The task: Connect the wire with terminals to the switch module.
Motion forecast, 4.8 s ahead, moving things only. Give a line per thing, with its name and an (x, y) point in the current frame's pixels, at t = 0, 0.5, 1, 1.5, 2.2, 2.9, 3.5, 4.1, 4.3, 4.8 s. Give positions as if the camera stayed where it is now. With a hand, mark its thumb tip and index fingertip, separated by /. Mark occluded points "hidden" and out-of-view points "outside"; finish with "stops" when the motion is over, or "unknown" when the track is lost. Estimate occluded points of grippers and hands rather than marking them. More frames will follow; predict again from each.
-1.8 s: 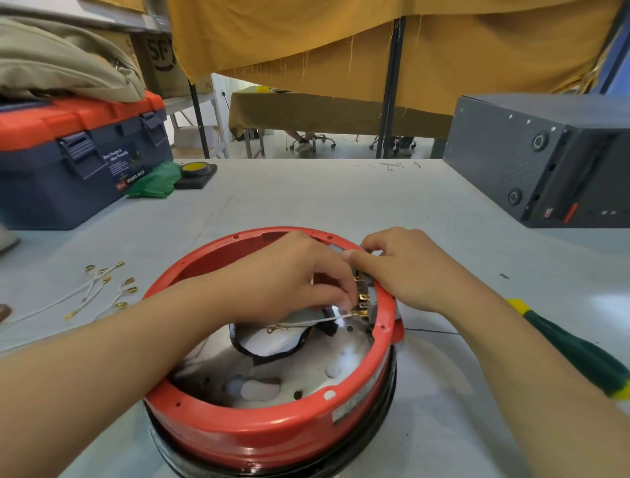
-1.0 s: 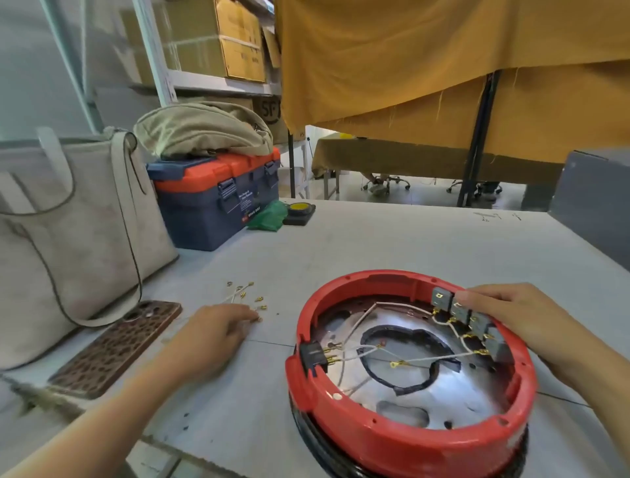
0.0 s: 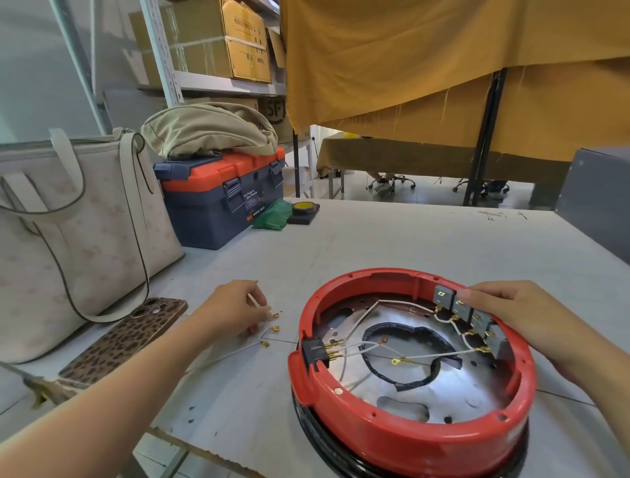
red round cooker base: (412, 370) (411, 370) (407, 371) (404, 370) (395, 378) (393, 378) stops
white multi-terminal wire: (258, 337) (261, 339) (268, 330) (304, 316) (420, 366) (426, 347) (441, 360) stops
left hand: (272, 313)/(265, 306) (279, 319)/(273, 311) (279, 311)/(281, 299) (321, 288)/(324, 279) (424, 325)/(432, 324) (431, 323)/(439, 319) (441, 328)/(448, 321) (447, 328)/(449, 318) (447, 327)/(447, 312) (450, 327)/(447, 311)
right hand: (454, 291)/(448, 304) (454, 290)/(447, 303) (455, 291)/(447, 301) (455, 294)/(441, 275) (444, 298)/(433, 283) (449, 298)/(438, 296) stops

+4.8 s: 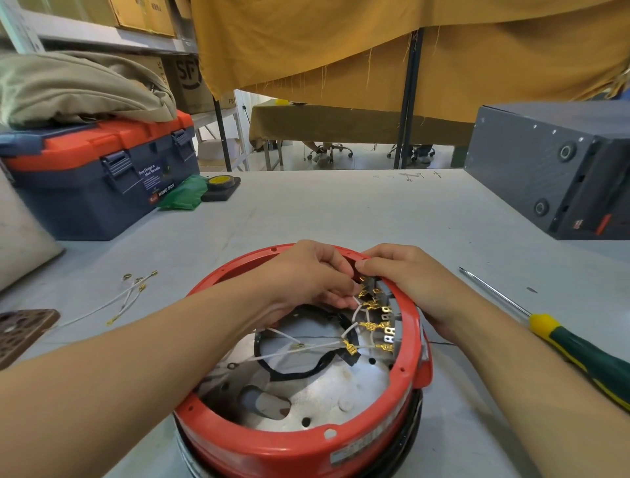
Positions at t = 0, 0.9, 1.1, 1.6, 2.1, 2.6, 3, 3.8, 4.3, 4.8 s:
white multi-terminal wire: (348, 330) (357, 336) (354, 332) (351, 332) (351, 332) (348, 331) (347, 329) (348, 321) (340, 320) (350, 315)
left hand: (357, 295)/(352, 279) (353, 293)/(358, 301) (352, 292)/(359, 298) (351, 290)/(361, 298) (352, 291)/(360, 299) (351, 290)/(360, 296) (353, 289)/(359, 297) (376, 300)/(368, 301) (371, 294)/(367, 302) (368, 291)/(361, 299)
right hand: (354, 265)/(347, 269) (352, 263)/(350, 271) (352, 262)/(350, 272) (352, 259)/(349, 272) (354, 258)/(362, 267) (354, 258)/(362, 267) (353, 259)/(362, 264) (362, 254)/(372, 269) stops

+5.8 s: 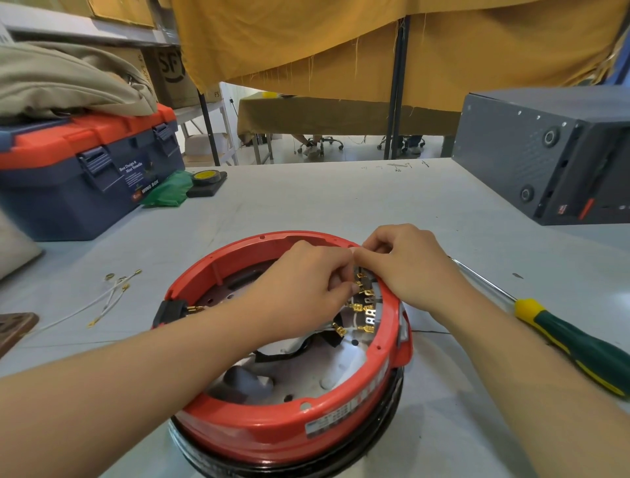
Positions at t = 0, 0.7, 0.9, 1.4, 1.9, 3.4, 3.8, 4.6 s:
left hand: (355, 281)/(346, 291) (343, 280)/(356, 285) (344, 280)/(354, 289) (347, 277)/(348, 292) (345, 278)/(354, 287) (353, 299)/(349, 303) (358, 299)/(350, 303) (358, 299)/(353, 307)
right hand: (348, 245)/(357, 255) (347, 240)/(368, 265) (348, 240)/(369, 266) (347, 240)/(369, 265) (347, 246)/(367, 260) stops

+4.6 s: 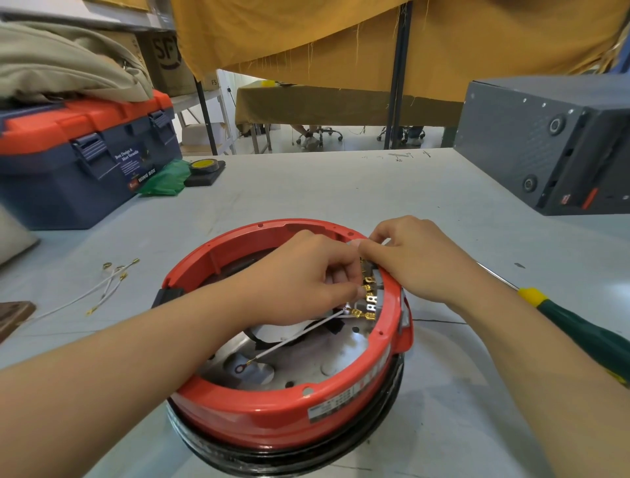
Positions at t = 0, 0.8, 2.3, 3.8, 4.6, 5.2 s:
white multi-terminal wire: (343, 312) (344, 311) (347, 299) (346, 308) (356, 295) (357, 295)
left hand: (360, 287)/(355, 296) (352, 285)/(359, 290) (350, 280)/(355, 281) (362, 280)/(357, 287) (352, 276)/(362, 285) (352, 277)/(367, 282)
right hand: (348, 233)/(365, 252) (348, 232)/(367, 250) (356, 232)/(364, 247) (355, 230)/(354, 239) stops

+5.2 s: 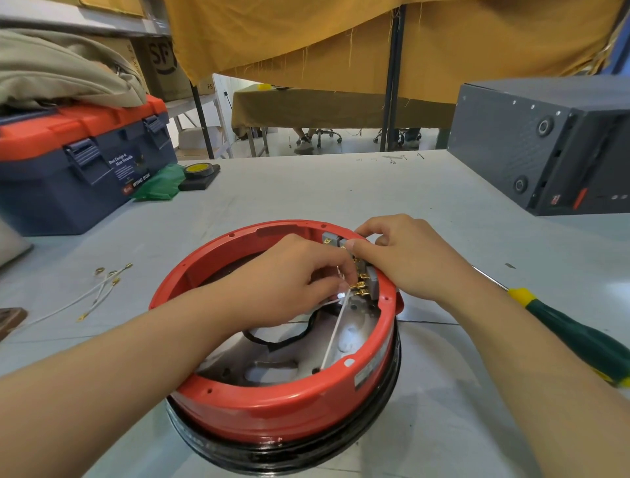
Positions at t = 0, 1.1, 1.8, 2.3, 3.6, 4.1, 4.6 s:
red round cooker base: (276, 335) (277, 334) (276, 335) (274, 335) (277, 334) (289, 330) (293, 330)
white multi-terminal wire: (348, 297) (350, 295) (352, 295) (351, 296) (330, 297) stops
white multi-terminal wire: (101, 293) (101, 293) (101, 293) (101, 293) hidden (100, 285) (121, 291)
left hand: (342, 279)/(357, 284) (348, 276)/(352, 286) (338, 273)/(353, 275) (350, 280)/(357, 284) (146, 268)/(164, 258) (136, 314)/(140, 280) (126, 287)/(138, 277)
right hand: (344, 232)/(345, 240) (344, 232)/(345, 241) (345, 234)/(346, 243) (345, 234)/(345, 242) (332, 238)/(324, 238) stops

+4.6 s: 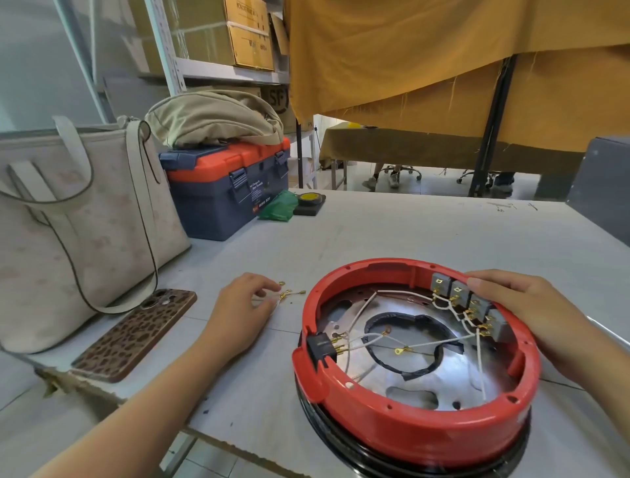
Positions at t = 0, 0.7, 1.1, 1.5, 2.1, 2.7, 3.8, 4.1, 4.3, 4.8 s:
red round cooker base: (417, 360) (416, 360) (414, 360) (412, 360) (391, 360) (397, 360) (402, 361) stops
white multi-terminal wire: (280, 295) (286, 296) (273, 271) (276, 271) (402, 296) (456, 317) (485, 326) (483, 327) (485, 326) (494, 324)
left hand: (273, 292)/(281, 285) (267, 284)/(288, 282) (279, 260)/(278, 248) (292, 243)/(293, 244) (399, 265)/(401, 266) (439, 301)/(447, 305) (461, 307)/(466, 310) (461, 307)/(466, 312) (465, 306)/(467, 311) (455, 301)/(468, 307)
right hand: (465, 283)/(452, 282) (464, 283)/(451, 283) (465, 282)/(451, 283) (466, 281)/(451, 283) (468, 284)/(464, 287) (456, 286)/(442, 276) (464, 284)/(467, 290) stops

